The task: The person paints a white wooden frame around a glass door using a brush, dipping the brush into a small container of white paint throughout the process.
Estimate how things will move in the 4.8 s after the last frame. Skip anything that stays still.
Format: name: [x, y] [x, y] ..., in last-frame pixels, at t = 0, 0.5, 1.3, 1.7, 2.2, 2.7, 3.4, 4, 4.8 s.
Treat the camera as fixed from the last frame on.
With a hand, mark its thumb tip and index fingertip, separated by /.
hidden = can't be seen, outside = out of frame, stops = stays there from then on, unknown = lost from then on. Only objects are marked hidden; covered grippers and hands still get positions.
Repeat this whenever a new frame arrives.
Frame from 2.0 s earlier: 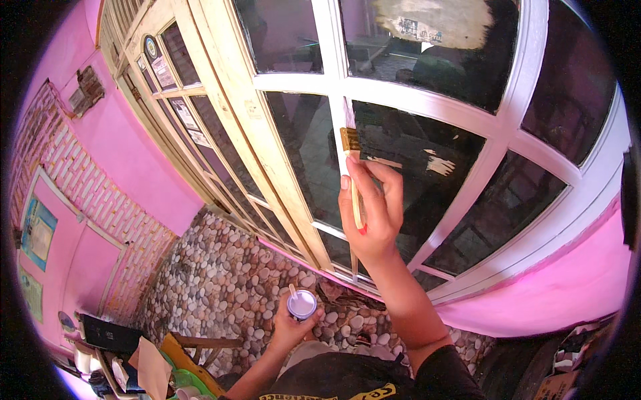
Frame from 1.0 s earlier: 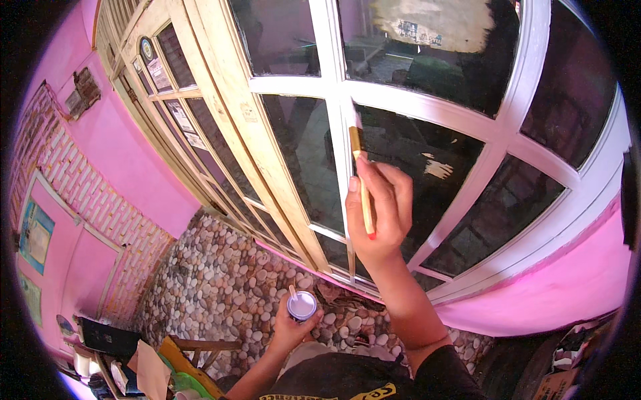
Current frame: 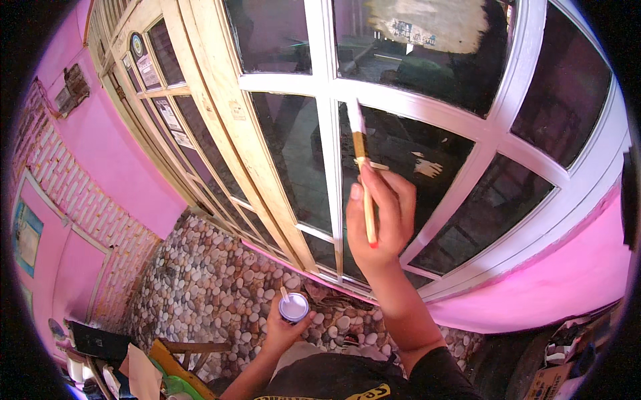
wooden-handled paintbrush: [364, 167] [391, 272] [417, 315] [398, 315] [397, 310] [415, 298] [445, 302] [551, 252] [557, 245]
small can of white paint with stir stick: [293, 308] [307, 304] [368, 299] [368, 297] [365, 295] [365, 296] [367, 295] [361, 304] [356, 303]
left hand: [315, 316]/[297, 297] [328, 312]/[312, 296] [384, 311]/[376, 284] [381, 310]/[373, 281] [377, 308]/[368, 277] [380, 309]/[367, 279] [383, 309]/[373, 283] [379, 318]/[369, 294] [373, 317]/[364, 294]
right hand: [351, 191]/[364, 167] [404, 284]/[405, 272] [425, 320]/[427, 313] [396, 320]/[402, 312] [395, 314]/[399, 307] [432, 294]/[426, 295] [457, 303]/[451, 302] [544, 268]/[556, 261] [547, 256]/[561, 253]

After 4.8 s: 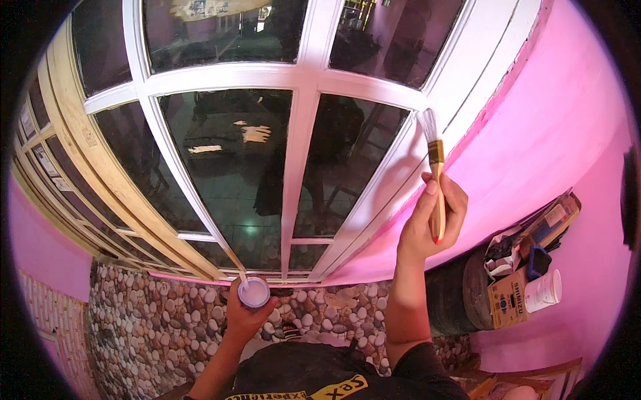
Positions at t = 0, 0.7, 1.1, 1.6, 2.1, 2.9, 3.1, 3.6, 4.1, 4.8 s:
wooden-handled paintbrush: [437, 170] [420, 173] [425, 174] [431, 171] [438, 176] [345, 167] [343, 161] [330, 216] [315, 265] [277, 268]
small can of white paint with stir stick: [253, 293] [254, 293] [253, 292] [250, 292] [248, 293] [243, 297] [242, 297] [244, 301] [215, 319] [161, 324]
left hand: [276, 300]/[257, 281] [276, 301]/[255, 279] [276, 300]/[255, 279] [273, 299]/[253, 279] [271, 301]/[249, 278] [265, 303]/[239, 283] [264, 303]/[244, 286] [265, 308]/[241, 288] [236, 319]/[212, 306] [178, 320]/[158, 311]
right hand: [430, 184]/[445, 176] [416, 186]/[427, 178] [421, 189]/[431, 179] [422, 185]/[432, 177] [428, 191]/[440, 181] [339, 183]/[351, 172] [335, 180]/[349, 169] [332, 229]/[338, 219] [324, 271]/[325, 266] [287, 271]/[287, 267]

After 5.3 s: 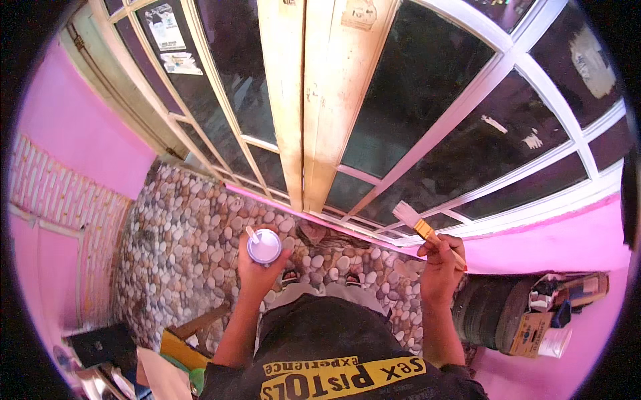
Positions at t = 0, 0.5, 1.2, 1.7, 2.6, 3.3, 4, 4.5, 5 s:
wooden-handled paintbrush: [432, 237] [402, 267] [373, 260] [418, 258] [424, 264] [409, 254] [379, 241] [389, 249] [395, 254]
small can of white paint with stir stick: [264, 247] [240, 245] [261, 259] [325, 260] [357, 261] [321, 249] [295, 243] [314, 243] [329, 243]
left hand: [287, 252]/[266, 232] [261, 254]/[244, 231] [281, 269]/[265, 246] [343, 269]/[331, 248] [373, 269]/[362, 247] [337, 260]/[327, 237] [312, 253]/[297, 229] [332, 257]/[315, 226] [344, 256]/[329, 226]
right hand: [445, 242]/[439, 238] [415, 274]/[410, 268] [384, 266]/[379, 258] [423, 264]/[421, 257] [429, 270]/[426, 264] [418, 258]/[414, 255] [386, 244]/[383, 241] [399, 254]/[393, 248] [406, 258]/[400, 252]

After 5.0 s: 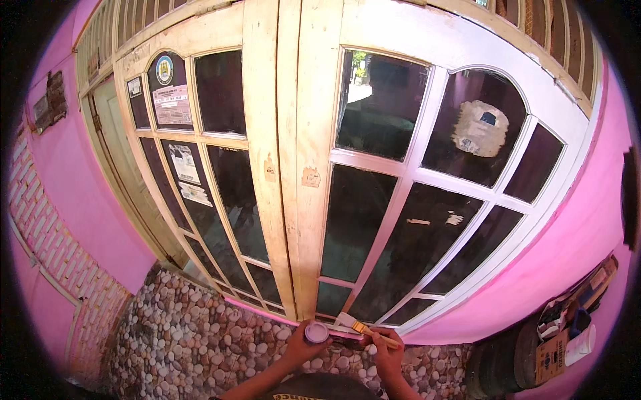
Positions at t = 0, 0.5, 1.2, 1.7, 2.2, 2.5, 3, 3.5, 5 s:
wooden-handled paintbrush: [368, 332] [368, 335] [352, 331] [331, 321] [302, 377] outside outside [347, 311] [331, 325]
small can of white paint with stir stick: [317, 334] [319, 334] [302, 334] [284, 345] outside outside outside outside [260, 378]
left hand: [330, 342]/[316, 322] [332, 343]/[318, 323] [316, 342]/[300, 320] [301, 345]/[274, 338] [310, 397]/outside outside outside [314, 399]/outside [277, 382]/[254, 369]
right hand: [376, 333]/[372, 331] [377, 338]/[373, 334] [362, 332]/[356, 329] [346, 316]/[339, 318] [315, 364]/[306, 370] outside [328, 398]/outside [359, 327]/[353, 316] [333, 329]/[329, 329]

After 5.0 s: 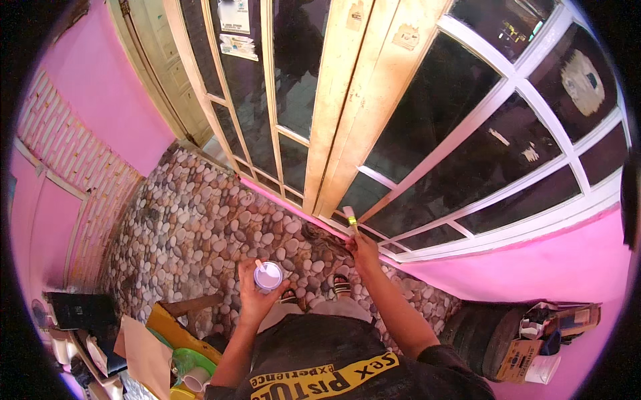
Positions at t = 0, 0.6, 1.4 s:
wooden-handled paintbrush: [355, 227] [341, 196] [335, 205]
small can of white paint with stir stick: [267, 276] [257, 288] [262, 288]
left hand: [286, 283]/[263, 263] [275, 293]/[252, 276] [280, 293]/[255, 276]
right hand: [357, 232]/[351, 231] [338, 193]/[339, 198] [334, 204]/[334, 213]

